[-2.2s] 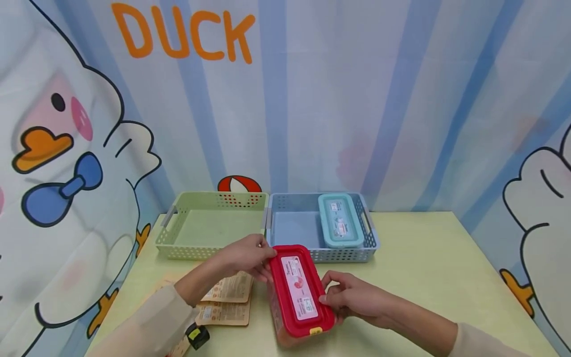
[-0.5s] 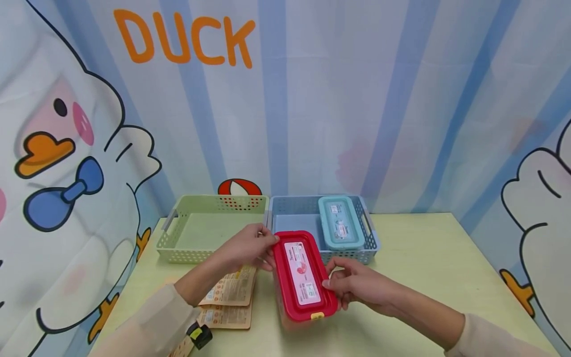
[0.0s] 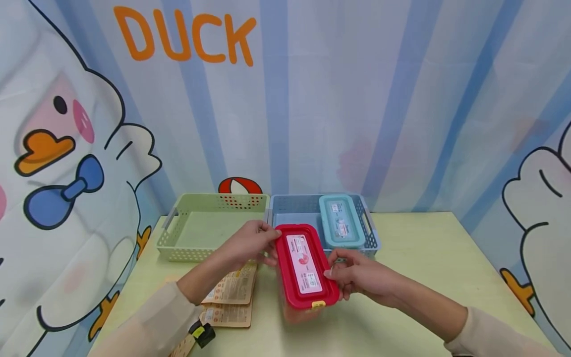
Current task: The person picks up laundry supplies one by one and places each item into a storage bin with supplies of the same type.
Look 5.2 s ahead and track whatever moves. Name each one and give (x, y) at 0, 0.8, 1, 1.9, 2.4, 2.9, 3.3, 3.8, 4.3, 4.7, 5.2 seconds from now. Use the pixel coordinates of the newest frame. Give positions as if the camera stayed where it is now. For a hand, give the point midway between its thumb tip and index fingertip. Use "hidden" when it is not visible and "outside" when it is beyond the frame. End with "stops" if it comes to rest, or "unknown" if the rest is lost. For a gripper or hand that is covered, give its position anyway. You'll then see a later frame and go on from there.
plastic box with red lid: (304, 267) (307, 253) (308, 251) (309, 228) (306, 216) (303, 209) (304, 206) (301, 201) (297, 196) (297, 199) (297, 203)
left hand: (281, 232) (283, 221) (284, 221) (286, 206) (285, 194) (284, 188) (285, 187) (280, 182) (278, 181) (278, 186) (282, 190)
right hand: (323, 263) (325, 252) (326, 249) (326, 228) (322, 217) (320, 208) (320, 207) (316, 202) (312, 197) (312, 199) (312, 203)

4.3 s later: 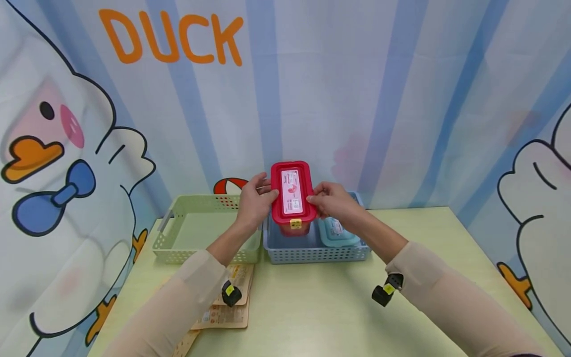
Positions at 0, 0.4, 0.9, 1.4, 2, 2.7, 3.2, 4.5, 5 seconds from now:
plastic box with red lid: (292, 195) (291, 198) (292, 202) (292, 209) (291, 214) (290, 218) (291, 220) stops
left hand: (272, 181) (272, 186) (276, 189) (277, 194) (277, 199) (278, 204) (280, 207) (277, 212) (278, 213)
right hand: (306, 196) (306, 198) (306, 202) (305, 208) (304, 213) (302, 218) (303, 220) stops

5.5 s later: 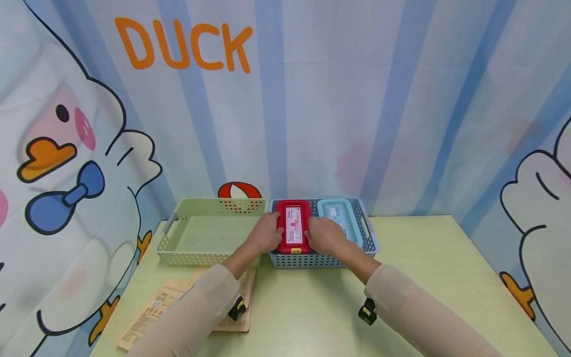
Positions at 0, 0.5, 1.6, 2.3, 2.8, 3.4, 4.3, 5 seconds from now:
left hand: (282, 217) (282, 218) (281, 219) (275, 214) (268, 212) (258, 218) (244, 232) (240, 258)
right hand: (304, 229) (304, 228) (304, 228) (301, 224) (299, 218) (297, 215) (274, 234) (257, 253)

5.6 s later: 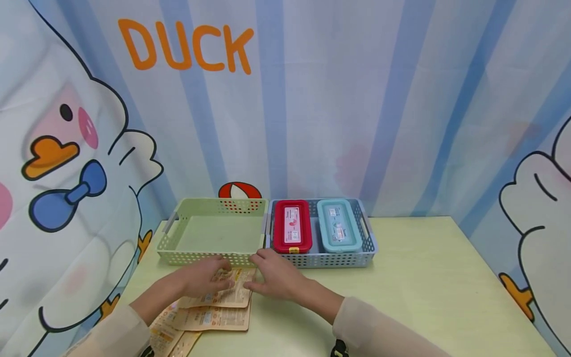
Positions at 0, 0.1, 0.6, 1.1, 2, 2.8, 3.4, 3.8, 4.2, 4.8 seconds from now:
beige pouch with red edge: (219, 290) (219, 290) (219, 290) (217, 285) (219, 284) (219, 279) (221, 270) (224, 261) (227, 254) (229, 243)
left hand: (237, 270) (236, 274) (230, 291) (225, 292) (226, 291) (213, 282) (211, 270) (211, 254) (212, 247) (217, 230)
right hand: (250, 265) (249, 268) (244, 280) (242, 289) (243, 291) (242, 284) (245, 271) (248, 263) (251, 255) (258, 239)

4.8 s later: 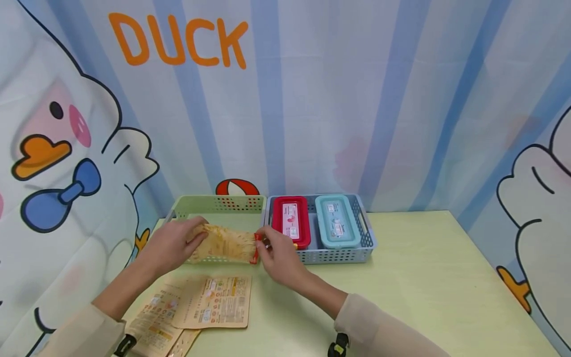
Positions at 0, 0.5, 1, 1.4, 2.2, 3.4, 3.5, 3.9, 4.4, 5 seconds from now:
beige pouch with red edge: (223, 245) (228, 240) (231, 234) (233, 225) (235, 213) (241, 203) (240, 202) (238, 202) (233, 206) (230, 212)
left hand: (215, 228) (216, 223) (219, 218) (216, 206) (211, 203) (220, 193) (220, 192) (213, 190) (213, 193) (212, 196)
right hand: (256, 236) (266, 225) (266, 225) (269, 216) (272, 204) (274, 193) (274, 193) (271, 192) (264, 195) (257, 200)

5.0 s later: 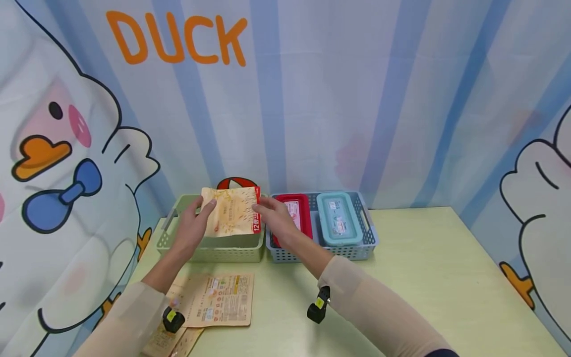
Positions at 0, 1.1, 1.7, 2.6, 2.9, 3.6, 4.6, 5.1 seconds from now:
beige pouch with red edge: (231, 211) (228, 221) (229, 225) (232, 231) (233, 232) stops
left hand: (213, 195) (216, 202) (219, 205) (223, 214) (226, 214) (229, 219) (231, 214) (229, 205)
right hand: (258, 199) (250, 199) (247, 197) (247, 204) (245, 207) (244, 210) (246, 205) (236, 202)

